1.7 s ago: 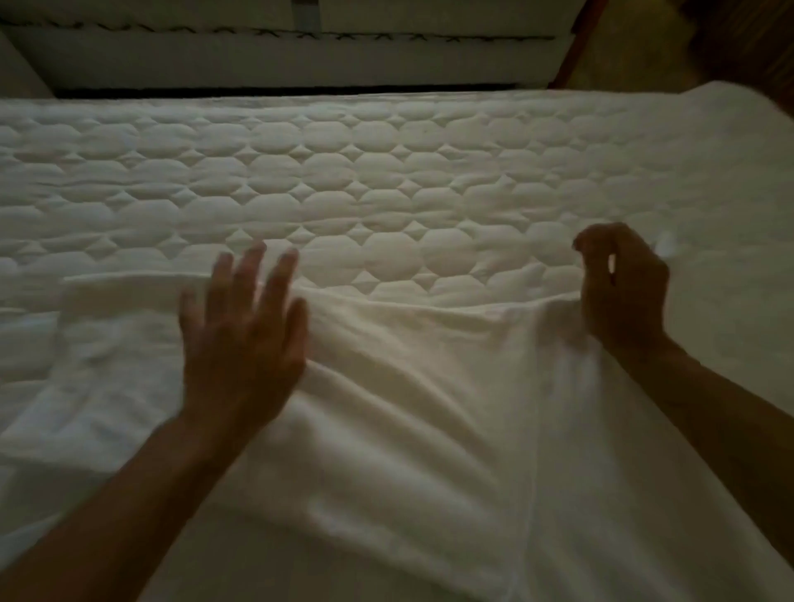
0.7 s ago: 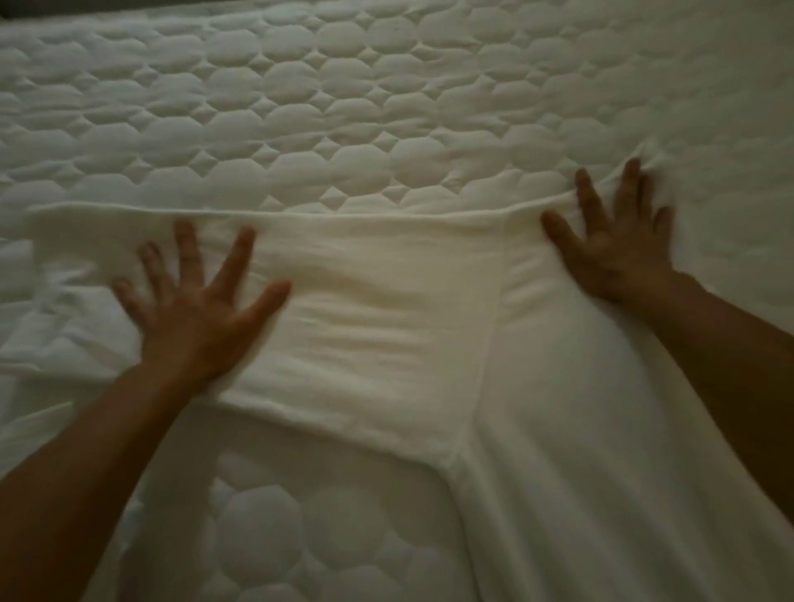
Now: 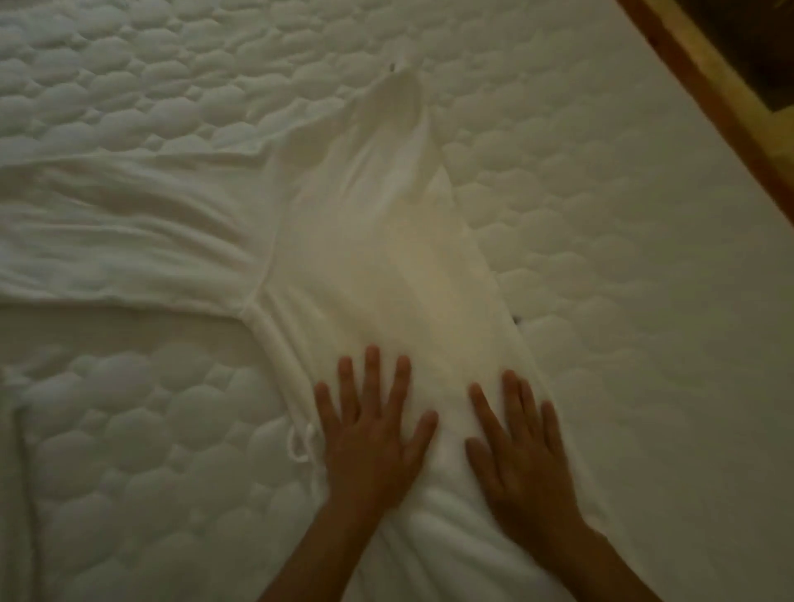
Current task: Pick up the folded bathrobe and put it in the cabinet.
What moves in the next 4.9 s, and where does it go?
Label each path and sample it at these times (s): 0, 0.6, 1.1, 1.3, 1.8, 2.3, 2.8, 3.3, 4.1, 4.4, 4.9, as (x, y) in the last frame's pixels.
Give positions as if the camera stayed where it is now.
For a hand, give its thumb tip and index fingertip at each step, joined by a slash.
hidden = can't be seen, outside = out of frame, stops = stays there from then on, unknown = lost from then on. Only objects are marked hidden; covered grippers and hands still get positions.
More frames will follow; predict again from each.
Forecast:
white bathrobe: (391, 323) (454, 430) (522, 594) outside outside outside outside outside outside outside outside
left hand: (431, 419)/(402, 366) (428, 405)/(404, 354) outside/(541, 594) outside outside outside outside outside outside outside outside
right hand: (473, 441)/(479, 391) (510, 481)/(509, 427) outside outside outside outside outside outside outside outside outside

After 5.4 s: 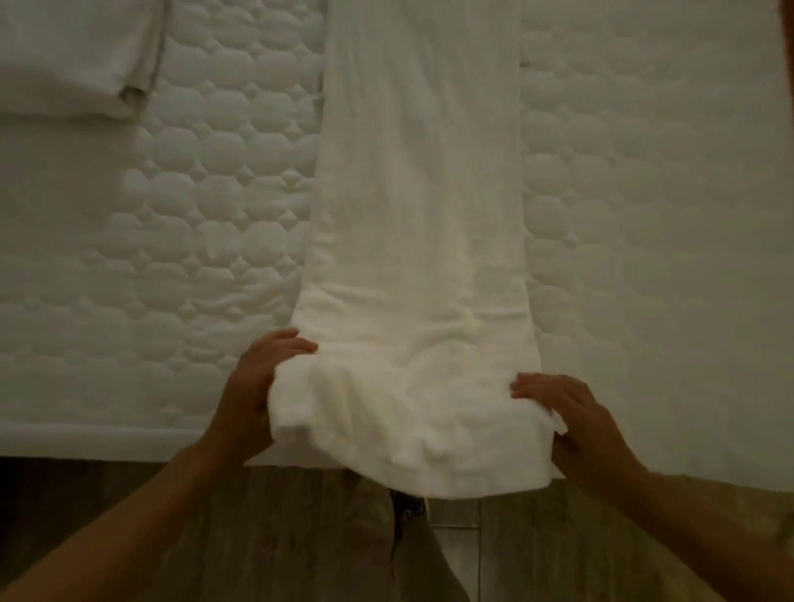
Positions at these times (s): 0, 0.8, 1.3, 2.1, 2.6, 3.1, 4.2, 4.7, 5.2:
white bathrobe: (419, 186) (416, 74) (424, 46) (425, 69) (424, 72) outside outside outside outside
left hand: (319, 387)/(318, 352) (338, 110)/(318, 113) (363, 133)/(326, 95) (393, 144)/(379, 105) (390, 148)/(376, 121) (350, 43)/(341, 33) outside outside outside
right hand: (523, 425)/(512, 388) (509, 133)/(525, 149) (490, 128)/(525, 107) (445, 145)/(465, 111) (441, 140)/(461, 122) (403, 22)/outside outside outside outside

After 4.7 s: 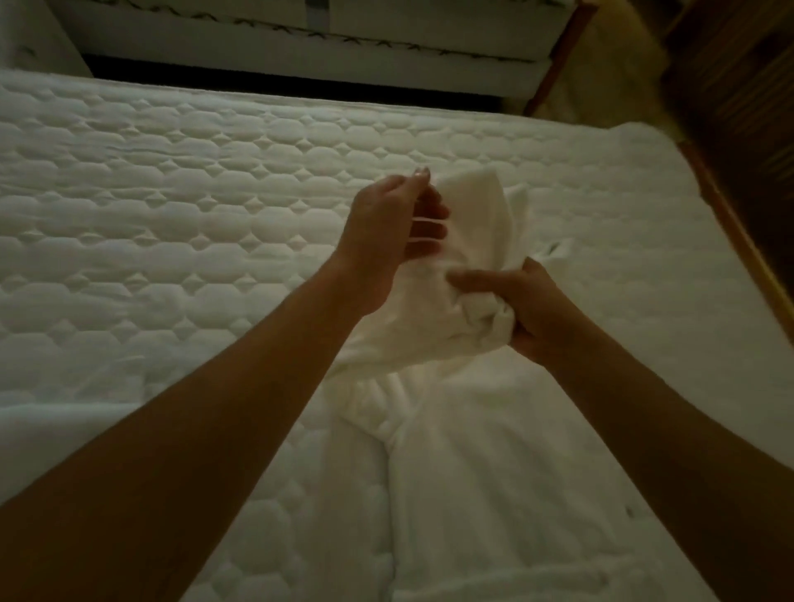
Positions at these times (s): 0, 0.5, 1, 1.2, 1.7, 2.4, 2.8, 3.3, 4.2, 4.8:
white bathrobe: (490, 459) (496, 447) (483, 439) (481, 442) (494, 468) outside outside outside (523, 368) (501, 363)
left hand: (415, 174)/(437, 202) (484, 367)/(468, 316) (464, 336)/(449, 312) (464, 354)/(445, 312) (452, 377)/(431, 320) outside outside outside (464, 236)/(393, 218) (478, 324)/(458, 276)
right hand: (453, 287)/(452, 258) (509, 357)/(527, 315) (483, 337)/(504, 294) (474, 350)/(501, 295) (490, 362)/(515, 310) outside outside outside (635, 267)/(657, 260) (515, 315)/(539, 275)

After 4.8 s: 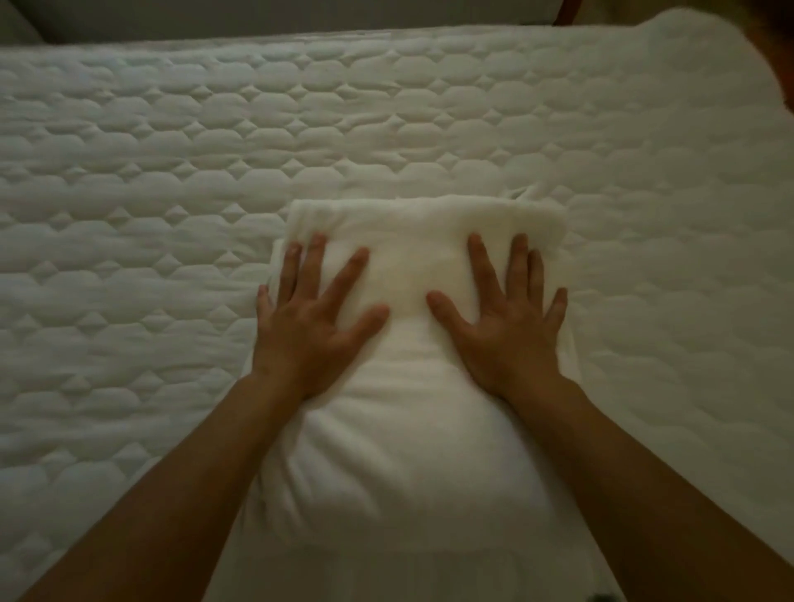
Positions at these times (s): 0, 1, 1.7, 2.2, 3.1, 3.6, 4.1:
white bathrobe: (416, 366) (430, 379) (400, 352) (412, 335) hidden hidden hidden
left hand: (380, 310)/(357, 243) (342, 189)/(310, 219) (392, 319)/(383, 256) (311, 314)/(294, 329) unknown
right hand: (434, 296)/(477, 235) (544, 239)/(553, 257) (400, 289)/(416, 228) (520, 337)/(528, 360) unknown

